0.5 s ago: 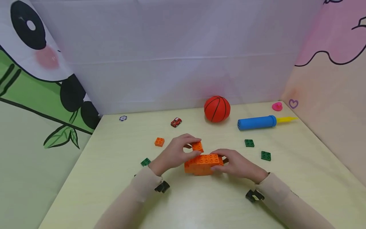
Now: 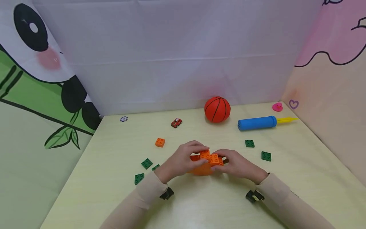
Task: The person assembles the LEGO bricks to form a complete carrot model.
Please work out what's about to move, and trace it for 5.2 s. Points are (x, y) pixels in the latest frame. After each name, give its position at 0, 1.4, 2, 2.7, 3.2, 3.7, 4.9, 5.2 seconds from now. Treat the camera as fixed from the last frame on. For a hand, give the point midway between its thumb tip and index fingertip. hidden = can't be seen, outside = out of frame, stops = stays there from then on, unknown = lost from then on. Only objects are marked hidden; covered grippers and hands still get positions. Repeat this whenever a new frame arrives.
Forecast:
small orange LEGO brick: (160, 142) (160, 142) (160, 142) (158, 145) (189, 151) (198, 156) hidden hidden
left hand: (204, 156) (207, 157) (169, 140) (155, 143) (189, 149) (198, 155) (153, 160) (138, 180)

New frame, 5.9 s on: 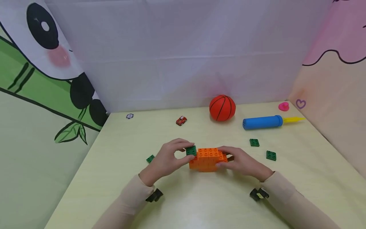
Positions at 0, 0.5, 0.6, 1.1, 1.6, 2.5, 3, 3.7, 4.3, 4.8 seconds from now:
green square LEGO brick: hidden hidden hidden hidden (162, 165) (207, 150) stops
green square LEGO brick: (271, 155) (271, 155) (271, 155) (271, 155) (271, 155) (271, 155) (271, 155) (271, 155) (266, 154) (227, 149)
left hand: (189, 152) (196, 151) (196, 151) (189, 151) (160, 166) (204, 149) (204, 151) (195, 151) stops
right hand: (209, 158) (209, 157) (209, 158) (209, 157) (209, 157) (209, 158) (209, 157) (221, 151) (260, 157) (223, 149)

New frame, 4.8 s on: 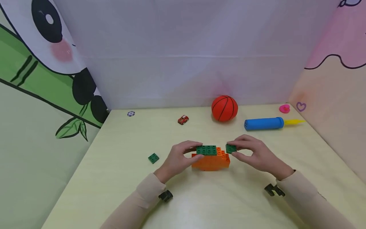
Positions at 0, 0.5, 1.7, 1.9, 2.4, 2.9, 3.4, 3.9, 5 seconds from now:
green square LEGO brick: (153, 158) (153, 158) (153, 158) (153, 158) (153, 158) (153, 158) (155, 157) (180, 143) (195, 146)
green square LEGO brick: (231, 149) (221, 150) (223, 149) (223, 149) (220, 149) (219, 147) stops
green square LEGO brick: (256, 143) (256, 143) (249, 140) (235, 143) (227, 148) (226, 146) stops
left hand: (199, 151) (199, 151) (200, 150) (200, 150) (199, 150) (196, 148) (153, 158) (178, 144) (195, 145)
right hand: (226, 149) (214, 151) (239, 141) (228, 143) (219, 148) (217, 147) (216, 145) stops

